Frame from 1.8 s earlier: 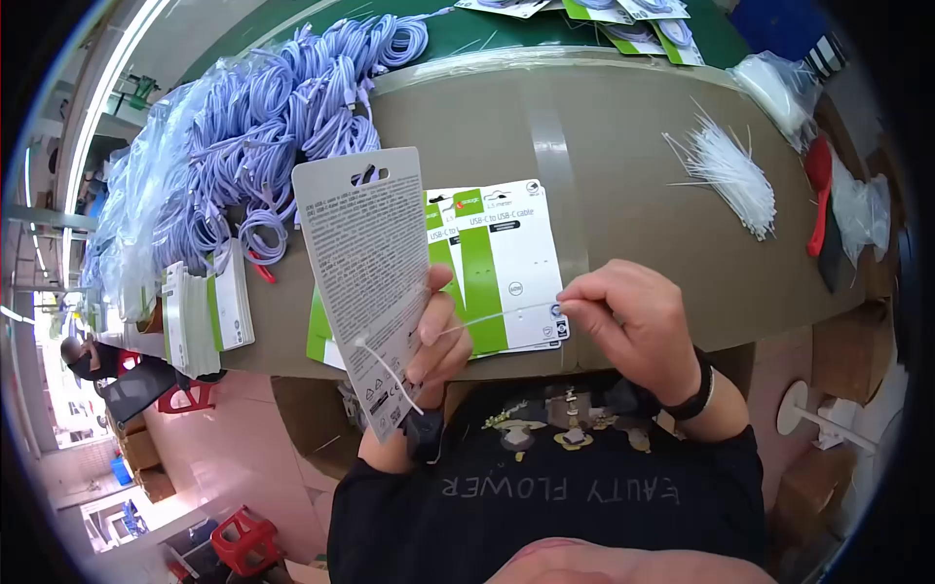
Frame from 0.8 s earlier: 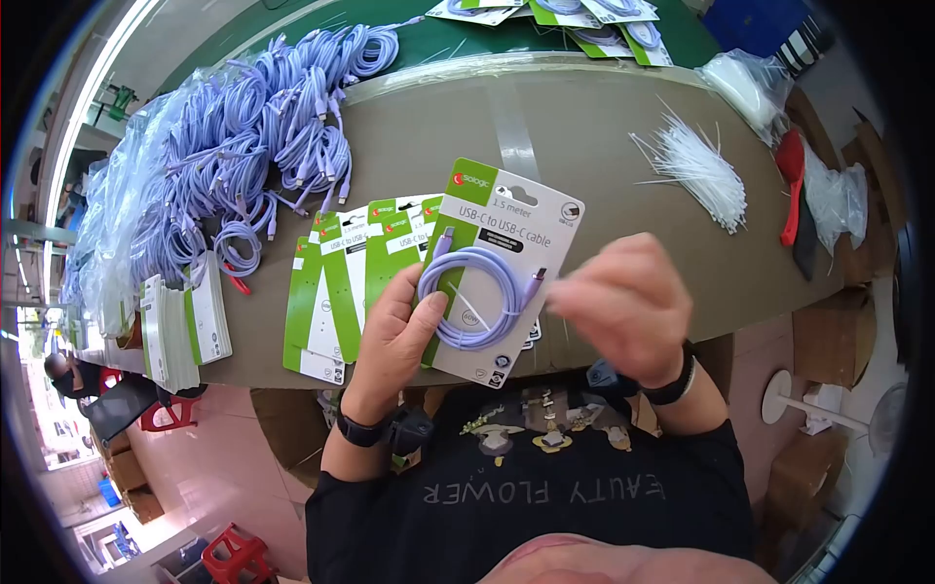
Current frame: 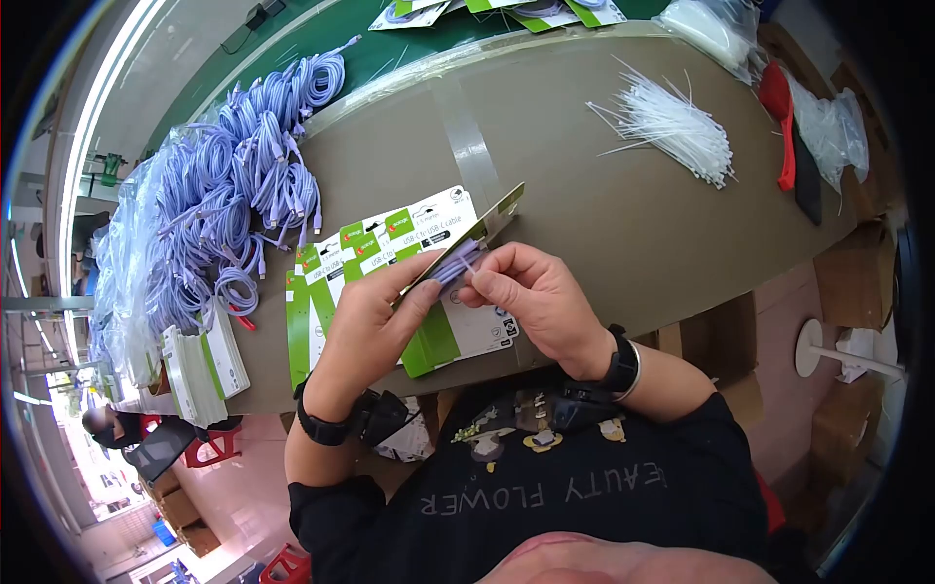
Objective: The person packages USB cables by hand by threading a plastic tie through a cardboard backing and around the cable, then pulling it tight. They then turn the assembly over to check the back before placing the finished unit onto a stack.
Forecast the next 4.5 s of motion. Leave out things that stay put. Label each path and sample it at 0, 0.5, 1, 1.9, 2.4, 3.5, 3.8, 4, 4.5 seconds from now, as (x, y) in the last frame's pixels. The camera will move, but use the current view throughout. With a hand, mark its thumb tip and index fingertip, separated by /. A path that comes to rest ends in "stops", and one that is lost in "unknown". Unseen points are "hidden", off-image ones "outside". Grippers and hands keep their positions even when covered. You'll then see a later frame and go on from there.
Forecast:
green and white backing card: (470, 241) (466, 250) (468, 253) (468, 258) (480, 290) (446, 316) (445, 311) (440, 312) (455, 306)
coiled purple USB cable: (457, 264) (466, 267) (467, 270) (460, 284) hidden (445, 306) (441, 309) stops
white zip tie: (470, 269) (460, 286) (460, 291) hidden hidden hidden hidden hidden hidden
left hand: (438, 290)/(436, 255) (443, 292)/(426, 245) (449, 297)/(439, 254) (434, 313)/(442, 278) (458, 338)/(467, 301) (415, 309)/(416, 281) (418, 305)/(418, 284) (422, 298)/(423, 282) (448, 334)/(417, 280)
right hand: (482, 277)/(479, 283) (471, 296)/(479, 300) (471, 296)/(478, 300) (485, 304)/(495, 291) (446, 249)/(450, 228) (465, 295)/(475, 287) (468, 295)/(476, 291) (464, 297)/(470, 291) (452, 274)/(457, 258)

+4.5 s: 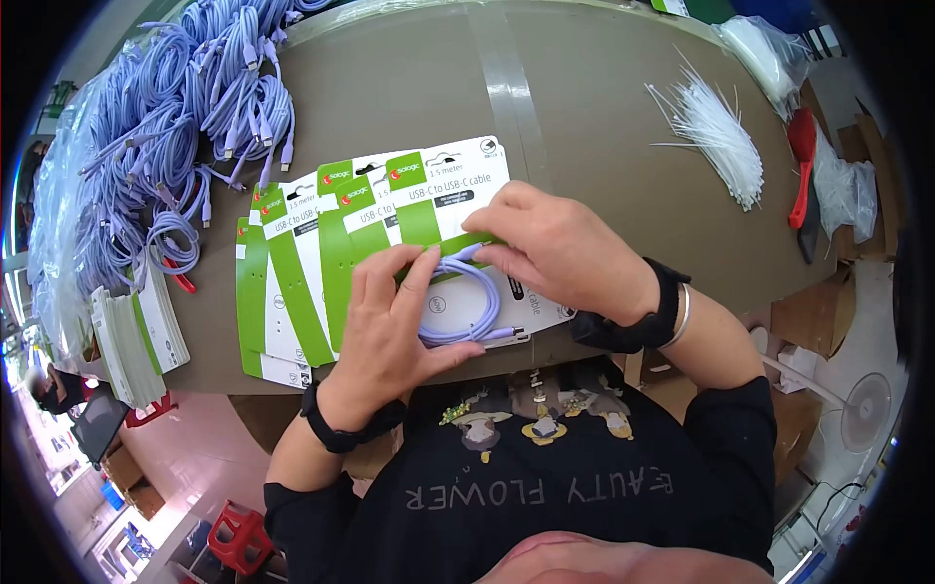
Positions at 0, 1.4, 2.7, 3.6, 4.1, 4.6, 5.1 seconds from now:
green and white backing card: (482, 295) (475, 298) (554, 269) (533, 243) (642, 336) (547, 281) (388, 255)
coiled purple USB cable: (456, 299) (454, 309) (532, 312) (514, 300) (605, 384) (517, 315) (468, 289)
left hand: (461, 324)/(434, 254) (423, 307)/(404, 254) (497, 315)/(502, 249) (485, 316)/(483, 249) (571, 379)/(591, 353) (486, 287)/(511, 257) (389, 280)/(494, 300)
right hand: (484, 254)/(494, 234) (564, 225)/(553, 196) (530, 380)/(557, 278) (627, 332)/(634, 300) (623, 338)/(556, 289) (688, 208)/(694, 157) (728, 160)/(733, 156)

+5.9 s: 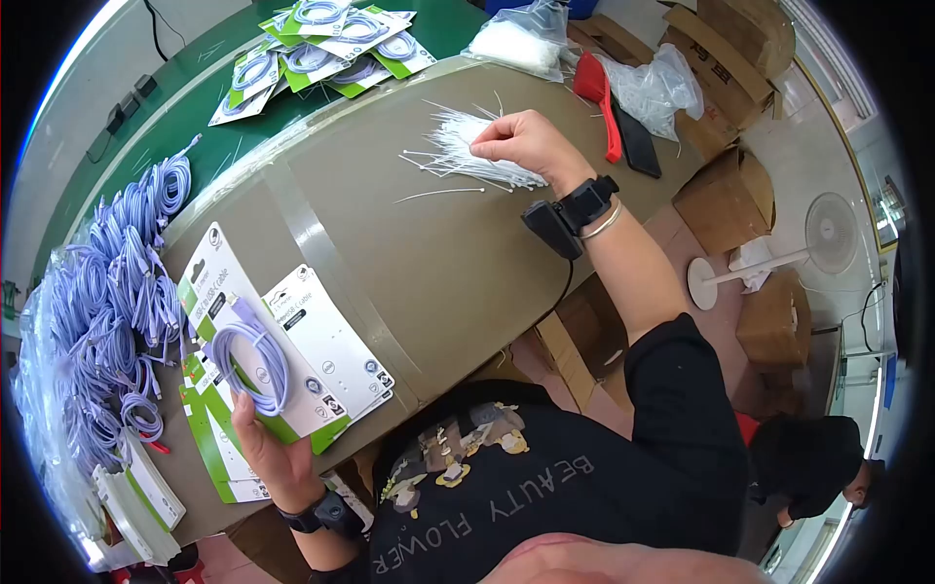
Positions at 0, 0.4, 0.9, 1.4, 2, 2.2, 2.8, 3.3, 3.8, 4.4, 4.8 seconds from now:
green and white backing card: (256, 336) (260, 334) (252, 348) (288, 332) (250, 320) (227, 322) (345, 368) (402, 395) (277, 321) (295, 323) (244, 366)
coiled purple USB cable: (250, 365) (250, 355) (247, 365) (282, 350) (288, 343) (276, 346) hidden hidden (302, 349) (320, 350) (313, 350)
white zip tie: hidden hidden (298, 345) (316, 314) (256, 379) (255, 389) (248, 426) (291, 457) (262, 371) (274, 379) (305, 354)
white zip tie: (475, 146) (405, 180) (298, 400) (302, 390) (306, 377) (303, 388) hidden hidden (325, 390) (341, 394) (283, 421)
left hand: (233, 395)/(245, 355) (245, 390)/(264, 359) (238, 392)/(272, 363) (264, 381)/(288, 347) (283, 385)/(253, 354) (285, 389)/(249, 363) (319, 391)/(286, 385) (325, 401)/(307, 391) (291, 391)/(276, 348) (304, 398)/(285, 357) (250, 398)/(296, 375)
right hand: (474, 147)/(476, 147) (401, 178)/(398, 187) (332, 384)/(329, 378) (326, 401)/(317, 391) (341, 388)/(326, 390) (342, 405)/(336, 396) (321, 380)/(331, 354) (344, 367)/(332, 350) (339, 371)/(318, 358) (352, 364)/(325, 339) (352, 365)/(342, 344)

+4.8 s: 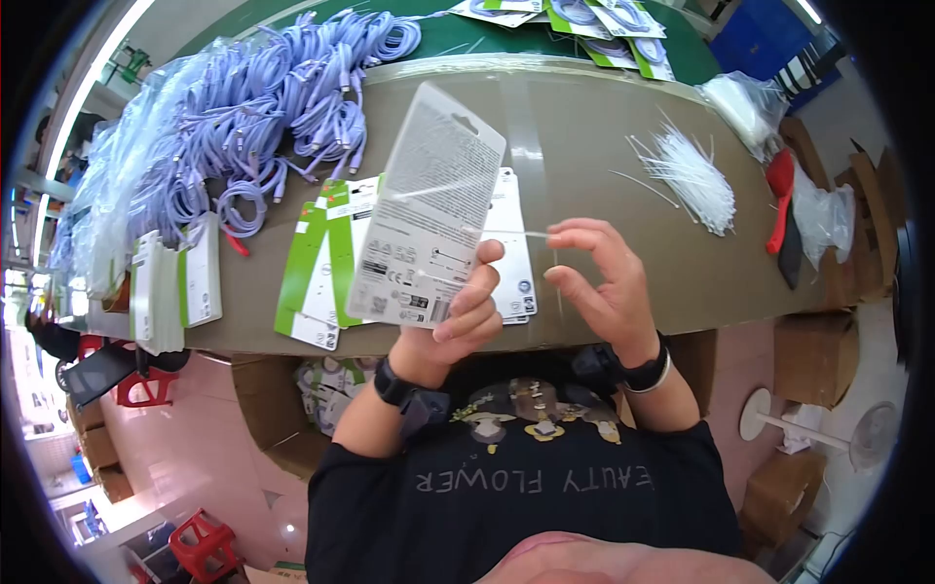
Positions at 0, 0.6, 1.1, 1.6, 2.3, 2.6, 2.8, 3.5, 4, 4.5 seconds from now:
green and white backing card: (430, 212) (494, 208) outside outside outside hidden hidden hidden hidden hidden
coiled purple USB cable: (504, 239) (493, 233) outside outside outside hidden hidden hidden hidden hidden
coiled purple USB cable: hidden hidden hidden (307, 116) (349, 173) (425, 227) (520, 259) (533, 273) (504, 255) (505, 253)
left hand: (423, 241)/(494, 246) (460, 246)/(463, 225) (484, 305)/(467, 260) (482, 304)/(467, 259) (431, 268)/(401, 203) (359, 244)/(404, 230) (432, 252)/(492, 273) (501, 240)/(530, 235) (490, 234)/(493, 224) (477, 233)/(485, 221)
right hand: (551, 269)/(554, 246) (553, 301)/(545, 260) outside (326, 114)/(315, 111) (377, 198)/(371, 174) (479, 318)/(466, 273) (550, 262)/(522, 223) (566, 244)/(536, 230) (586, 228)/(573, 207) (585, 230)/(574, 213)

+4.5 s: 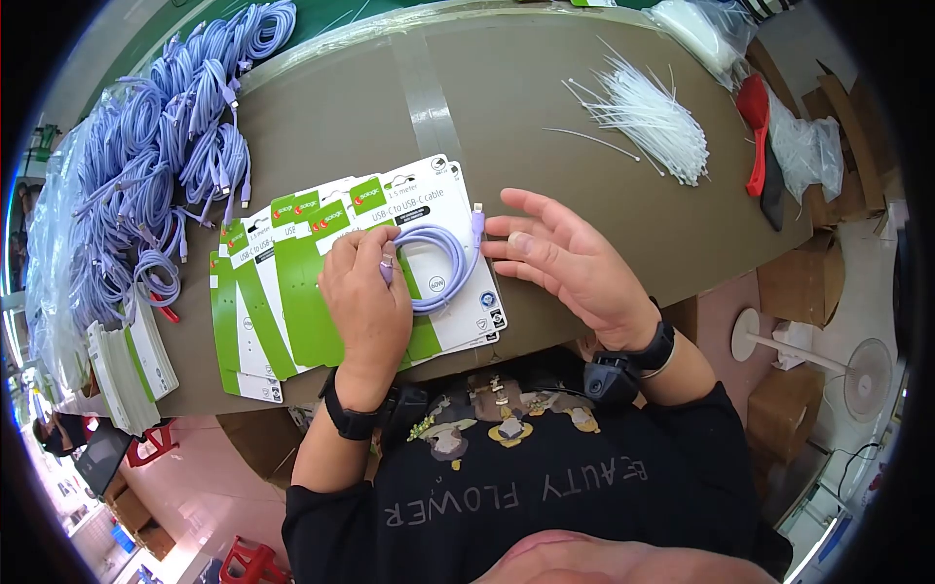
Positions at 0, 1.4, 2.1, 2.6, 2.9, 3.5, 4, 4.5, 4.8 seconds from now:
green and white backing card: (427, 260) (345, 193) (365, 212) (352, 208) (359, 207) (454, 302) (468, 333) (455, 316) (442, 302)
coiled purple USB cable: (427, 267) (268, 234) (301, 227) (302, 246) (310, 249) (419, 267) (434, 299) (419, 294) (415, 288)
white zip tie: hidden (610, 101) (472, 253) (426, 262) (424, 261) (451, 266) (478, 272) (445, 318) (452, 319)
left hand: (389, 251)/(394, 234) (330, 278)/(320, 231) (349, 262)/(353, 220) (357, 274)/(348, 232) (364, 276)/(351, 238) (406, 317)/(409, 271) (413, 347)/(432, 330) stops
right hand: (516, 233)/(504, 199) (635, 143)/(629, 125) (545, 263)/(549, 263) (500, 284)/(513, 286) (491, 282)/(506, 283) (497, 297)/(510, 279) (469, 294)/(468, 289) (455, 303)/(452, 285) (459, 332)/(456, 318)

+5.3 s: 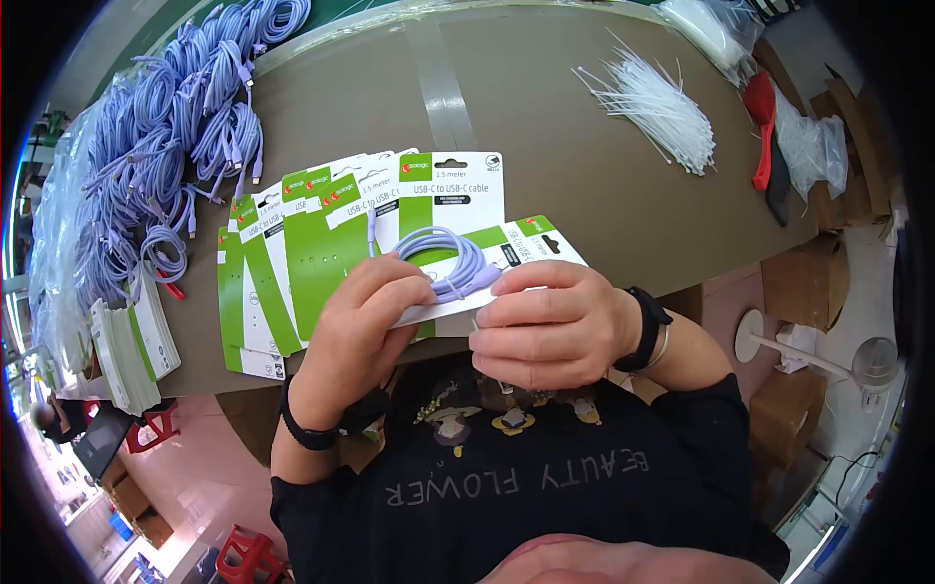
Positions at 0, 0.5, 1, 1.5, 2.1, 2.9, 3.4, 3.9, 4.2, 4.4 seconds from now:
green and white backing card: (475, 270) (462, 300) (442, 272) (444, 272) (445, 269) (442, 273) (448, 271) (436, 269) (455, 306) (452, 302)
coiled purple USB cable: (438, 266) (452, 288) (363, 223) (369, 220) (368, 220) (369, 220) (371, 225) (410, 262) (438, 288) (445, 293)
white zip tie: (456, 292) (501, 344) (481, 273) (481, 266) (469, 269) (479, 266) (498, 267) (478, 306) (465, 332) (471, 363)
left hand: (410, 316)/(426, 291) (418, 314)/(411, 273) (454, 269)/(448, 243) (456, 273)/(459, 263) (454, 276)/(457, 264) (451, 292)/(459, 266) (470, 298)/(481, 255) (402, 276)/(394, 232) (277, 286)/(272, 257) (372, 312)/(360, 281)
right hand: (501, 351)/(489, 351) (529, 375)/(528, 369) (499, 266)/(493, 262) (497, 278)/(497, 262) (485, 279)/(487, 259) (498, 272)/(501, 265) (509, 267)/(511, 257) (489, 286)/(490, 229) (501, 347)/(472, 345) (499, 338)/(485, 314)

